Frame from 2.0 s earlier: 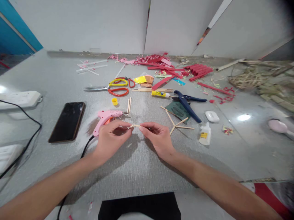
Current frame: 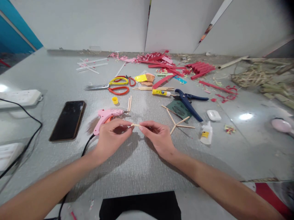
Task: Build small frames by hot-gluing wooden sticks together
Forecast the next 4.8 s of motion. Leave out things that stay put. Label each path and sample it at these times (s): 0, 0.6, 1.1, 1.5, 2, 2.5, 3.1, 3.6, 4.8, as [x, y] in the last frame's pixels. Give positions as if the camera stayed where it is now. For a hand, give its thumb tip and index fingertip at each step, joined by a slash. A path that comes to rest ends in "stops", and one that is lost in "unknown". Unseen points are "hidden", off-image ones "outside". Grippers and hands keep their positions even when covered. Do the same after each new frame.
left hand: [132, 127]/[132, 126] [131, 127]/[132, 126] [131, 127]/[132, 126] [132, 127]/[133, 126] [131, 127]/[133, 126] [131, 127]/[132, 125] [133, 129]/[130, 114] [135, 130]/[131, 114] [136, 134]/[133, 117]
right hand: [139, 127]/[138, 126] [139, 127]/[139, 126] [139, 127]/[139, 126] [139, 127]/[139, 126] [139, 127]/[139, 125] [138, 128]/[138, 123] [138, 129]/[141, 119] stops

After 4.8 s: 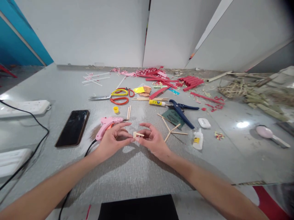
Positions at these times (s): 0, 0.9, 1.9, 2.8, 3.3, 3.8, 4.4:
small T-shaped wooden stick frame: [137, 134] [135, 141] [134, 139] [134, 134] [134, 135] [134, 135] [137, 134]
left hand: [134, 139]/[132, 124] [133, 140]/[135, 137] [134, 141]/[137, 138] [132, 137]/[134, 136] [133, 137]/[136, 137] [133, 137]/[136, 137] [132, 137]/[135, 134]
right hand: [135, 138]/[139, 126] [134, 140]/[140, 130] [135, 141]/[139, 130] [137, 136]/[136, 136] [136, 136]/[136, 137] [137, 136]/[136, 138] [134, 139]/[135, 140]

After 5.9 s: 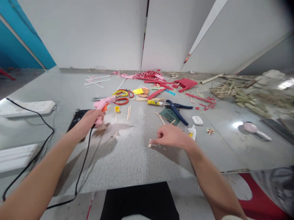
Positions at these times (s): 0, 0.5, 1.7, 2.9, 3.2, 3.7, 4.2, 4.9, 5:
pink hot glue gun: [102, 105] [94, 104] [108, 115] [121, 123] stops
small T-shaped wooden stick frame: [151, 144] [156, 142] stops
short wooden stick: [116, 134] [116, 134] [145, 127] [151, 119] [149, 121] stops
left hand: [104, 115]/[100, 119] [104, 115]/[97, 121] [123, 124]/[114, 132] [124, 133]/[119, 142] [125, 133]/[115, 145] [123, 136]/[118, 143] [122, 138]/[117, 144] stops
right hand: [149, 142]/[163, 143] [136, 120]/[138, 120] [146, 127]/[145, 125] [153, 118]/[151, 122] [152, 120]/[149, 124] [151, 120]/[149, 128] stops

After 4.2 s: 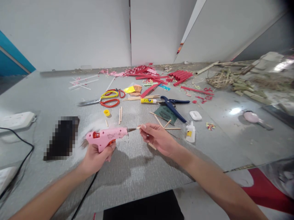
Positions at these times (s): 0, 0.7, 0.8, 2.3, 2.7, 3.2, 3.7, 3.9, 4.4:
pink hot glue gun: [105, 137] [105, 137] [105, 137] [115, 132] [116, 134] [98, 135] [95, 136] stops
short wooden stick: [138, 128] [139, 128] [139, 128] [171, 104] [163, 112] [164, 114] [172, 112] [177, 111] [185, 110]
left hand: [112, 147]/[106, 156] [112, 148]/[106, 156] [112, 148]/[106, 156] [112, 137]/[109, 134] [114, 139]/[110, 137] [105, 135]/[92, 148] [124, 142]/[124, 139] [145, 152]/[154, 150] [147, 152]/[154, 148]
right hand: [141, 125]/[143, 134] [141, 125]/[142, 134] [141, 125]/[142, 134] [171, 102]/[164, 107] [163, 109]/[155, 113] [164, 110]/[155, 114] [170, 108]/[159, 111] [172, 107]/[161, 110] [178, 105]/[166, 110]

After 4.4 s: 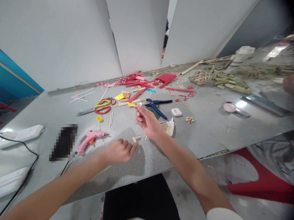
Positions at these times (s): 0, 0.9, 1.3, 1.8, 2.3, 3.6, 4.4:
small T-shaped wooden stick frame: [136, 139] [110, 128] [112, 136] [112, 157] stops
short wooden stick: [136, 107] [124, 118] [119, 125] [111, 152] [110, 152] stops
left hand: [130, 146]/[136, 143] [108, 129]/[108, 127] [108, 135]/[111, 134] [110, 151]/[114, 154] [110, 152]/[113, 155] [109, 153]/[111, 153] [110, 152]/[111, 153]
right hand: [138, 105]/[135, 109] [125, 117]/[126, 120] [121, 123]/[121, 126] [113, 150]/[112, 151] [112, 152]/[110, 153] stops

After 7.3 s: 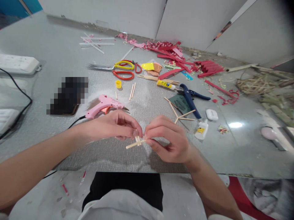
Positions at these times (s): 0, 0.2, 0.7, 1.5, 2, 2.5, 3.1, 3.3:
small T-shaped wooden stick frame: [136, 143] [136, 143] [136, 143] [137, 142] [147, 126] [145, 122] [145, 130] [146, 136]
short wooden stick: [143, 141] [143, 141] [143, 140] [144, 139] [149, 119] [145, 114] [146, 121] [148, 127]
left hand: [140, 136]/[141, 140] [140, 136]/[141, 139] [140, 136]/[140, 139] [141, 136]/[142, 138] [145, 126]/[145, 124] [144, 122]/[141, 121] [144, 128]/[142, 128] [144, 135]/[144, 133]
right hand: [146, 142]/[146, 142] [146, 142]/[145, 142] [146, 141]/[145, 141] [147, 139]/[145, 139] [158, 114]/[150, 115] [150, 117]/[147, 119] [151, 119]/[147, 113] [149, 126]/[147, 125]

